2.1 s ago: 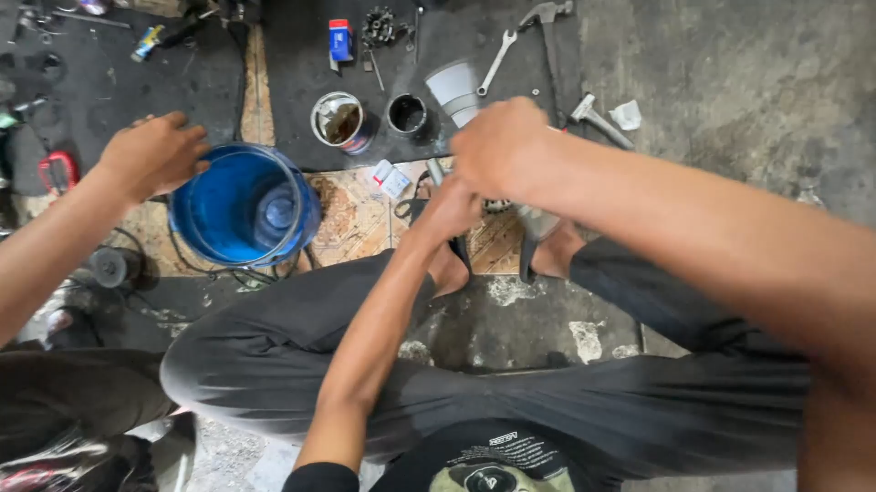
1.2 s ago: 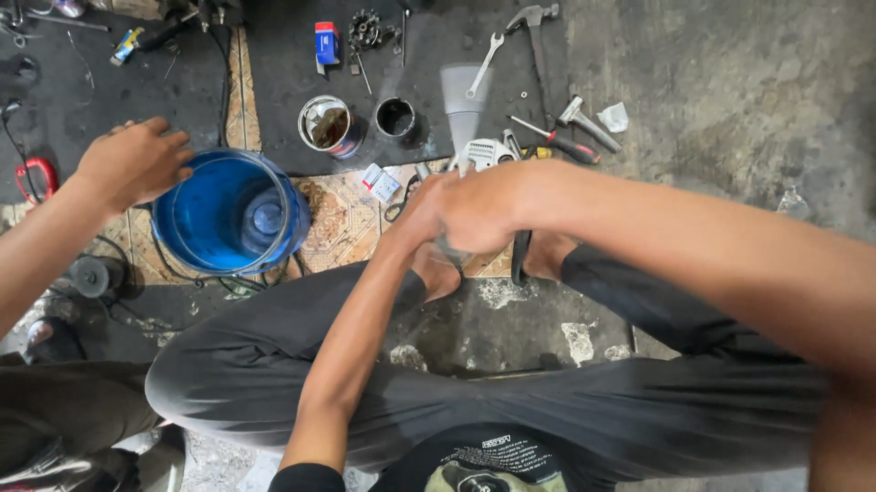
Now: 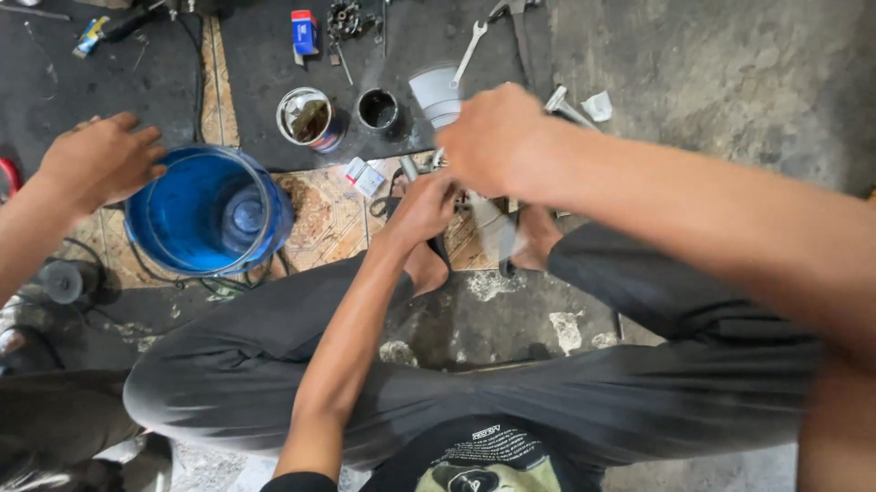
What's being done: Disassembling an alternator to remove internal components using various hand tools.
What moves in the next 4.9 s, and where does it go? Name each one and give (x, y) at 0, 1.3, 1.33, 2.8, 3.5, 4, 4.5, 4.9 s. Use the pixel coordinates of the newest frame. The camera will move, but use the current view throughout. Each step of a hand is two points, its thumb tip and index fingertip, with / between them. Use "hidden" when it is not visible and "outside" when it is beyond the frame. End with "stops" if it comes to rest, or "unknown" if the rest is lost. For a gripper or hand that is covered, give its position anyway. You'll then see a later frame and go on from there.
Y-shaped three-way socket wrench: (465, 171) (452, 164) (459, 171) (662, 149) (807, 152) (795, 155) (770, 201) (775, 204)
left hand: (443, 201)/(457, 190) (457, 184)/(439, 204) (454, 188)/(440, 201) (468, 185)/(458, 181) (493, 116)/(499, 109) (511, 112)/(510, 96) (461, 197)/(450, 157) (481, 200)/(451, 153)
right hand: (468, 160)/(479, 157) (455, 195)/(469, 188) (460, 194)/(476, 187) (662, 161)/(671, 136) (548, 162)/(495, 188) (532, 183)/(496, 196) (500, 229)/(511, 196) (508, 208)/(501, 192)

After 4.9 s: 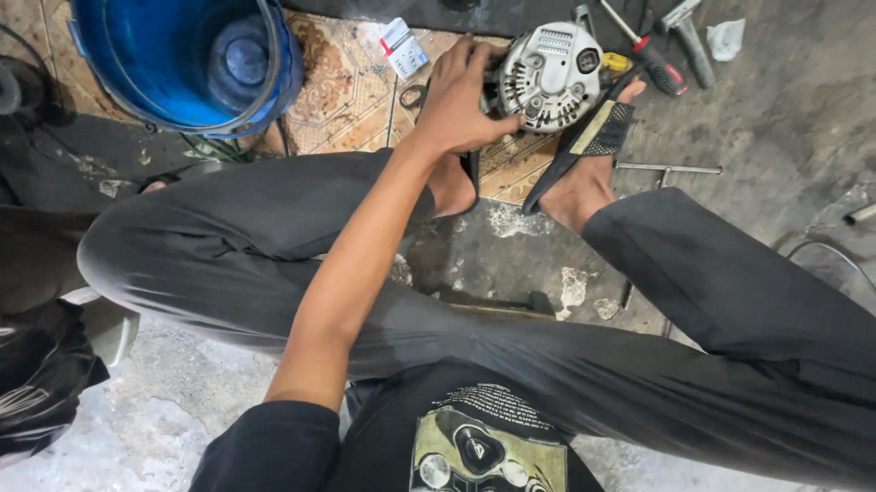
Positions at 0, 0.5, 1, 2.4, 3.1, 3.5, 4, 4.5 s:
Y-shaped three-way socket wrench: (862, 215) outside (778, 88) (550, 105) (549, 100) (533, 105) (523, 124) (507, 147)
left hand: (517, 121)/(500, 49) (521, 107)/(475, 64) (506, 115)/(471, 69) (524, 139)/(502, 22) (490, 123)/(500, 15) (472, 124)/(497, 39) (462, 132)/(501, 52) (469, 122)/(518, 53)
right hand: (556, 141)/(545, 117) (677, 116)/(613, 105) (777, 96)/(796, 70) (535, 128)/(545, 90) (543, 117)/(547, 90) (522, 138)/(537, 101) (511, 152)/(530, 129) (511, 138)/(506, 127)

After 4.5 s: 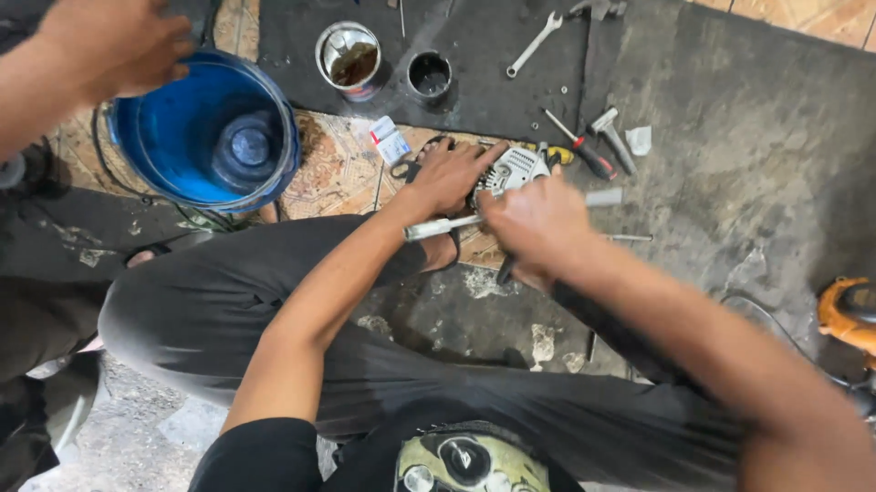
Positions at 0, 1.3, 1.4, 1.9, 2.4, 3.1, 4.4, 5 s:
Y-shaped three-way socket wrench: (504, 215) (534, 224) (535, 211) (553, 227) (526, 222) (517, 225) (513, 213) (521, 216)
left hand: (460, 193)/(503, 141) (497, 220)/(517, 211) (507, 221)/(526, 201) (521, 229)/(543, 209) (509, 219)/(525, 202) (504, 224)/(522, 213) (498, 226)/(514, 204) (497, 216)/(519, 212)
right hand: (508, 207)/(502, 199) (553, 277)/(574, 254) (576, 220)/(597, 198) (574, 226)/(598, 234) (557, 300)/(558, 290) (557, 296)/(558, 279) (535, 293)/(546, 282) (539, 254)/(554, 251)

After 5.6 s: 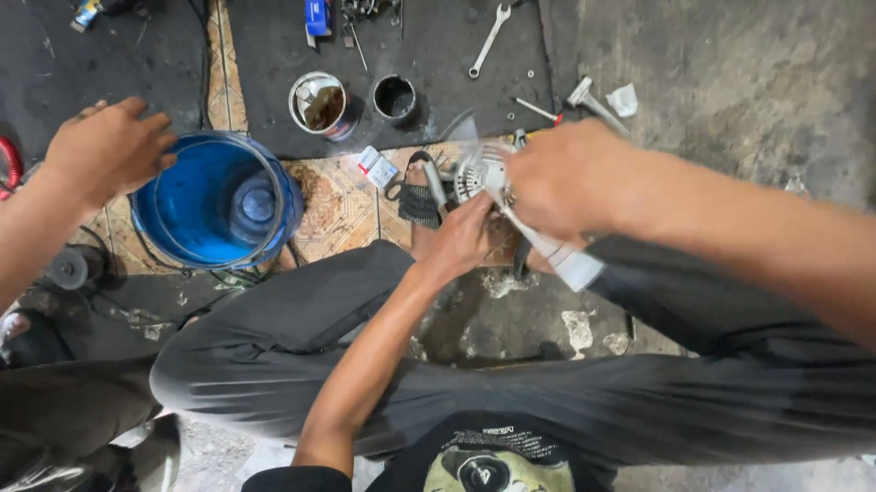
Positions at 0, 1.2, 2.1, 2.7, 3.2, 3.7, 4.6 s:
Y-shaped three-way socket wrench: (506, 209) (479, 200) (505, 202) (552, 192) (564, 192) (616, 185) (625, 216)
left hand: (486, 218)/(503, 187) (476, 219)/(486, 203) (478, 220)/(482, 197) (484, 216)/(485, 209) (482, 206)/(482, 204) (460, 186)/(465, 180) (493, 109)/(499, 94)
right hand: (544, 223)/(563, 213) (514, 217)/(493, 178) (499, 170)/(484, 214) (548, 161)/(540, 212) (565, 168)/(550, 213) (621, 161)/(605, 203) (615, 221)/(611, 218)

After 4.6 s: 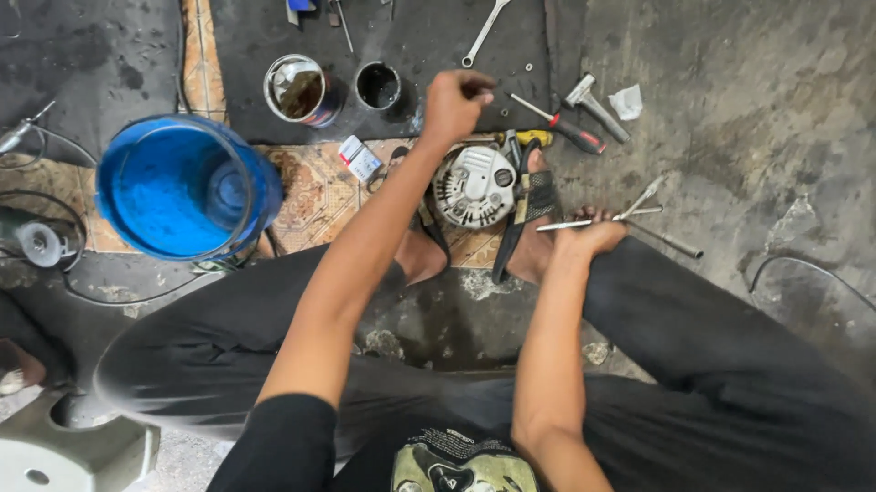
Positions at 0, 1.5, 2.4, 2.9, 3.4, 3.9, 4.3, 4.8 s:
Y-shaped three-way socket wrench: (624, 216) (615, 228) (615, 214) (616, 214) (667, 186) (648, 183) (641, 189) (637, 182)
left hand: (484, 102)/(491, 85) (500, 89)/(500, 81) (466, 200)/(453, 200) (457, 204)/(466, 181) (451, 200)/(462, 181) (466, 193)/(461, 192) (476, 191)/(470, 193) (480, 198)/(471, 203)
right hand: (614, 220)/(609, 218) (610, 235)/(605, 227) (620, 218)/(604, 212) (620, 217)/(607, 212) (677, 188)/(652, 176) (660, 184)/(634, 172) (647, 185)/(625, 178) (634, 180)/(620, 176)

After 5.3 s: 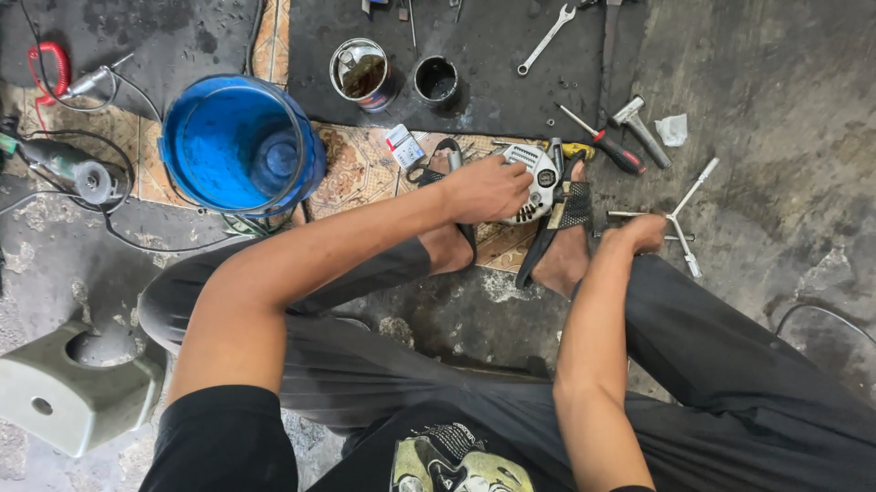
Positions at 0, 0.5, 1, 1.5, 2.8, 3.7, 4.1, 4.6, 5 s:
left hand: (517, 192)/(515, 189) (503, 196)/(515, 186) (496, 212)/(497, 211) (503, 143)/(507, 136) (545, 83)/(558, 74) (541, 91)/(552, 91) (539, 95)/(552, 91) (535, 102)/(550, 95) (523, 100)/(525, 87)
right hand: (664, 212)/(656, 212) (668, 220)/(656, 220) (659, 220)/(653, 217) (660, 226)/(653, 216) (644, 221)/(645, 213) (642, 216)/(643, 209) (642, 216)/(645, 211) (635, 222)/(639, 213) (583, 118)/(587, 98)

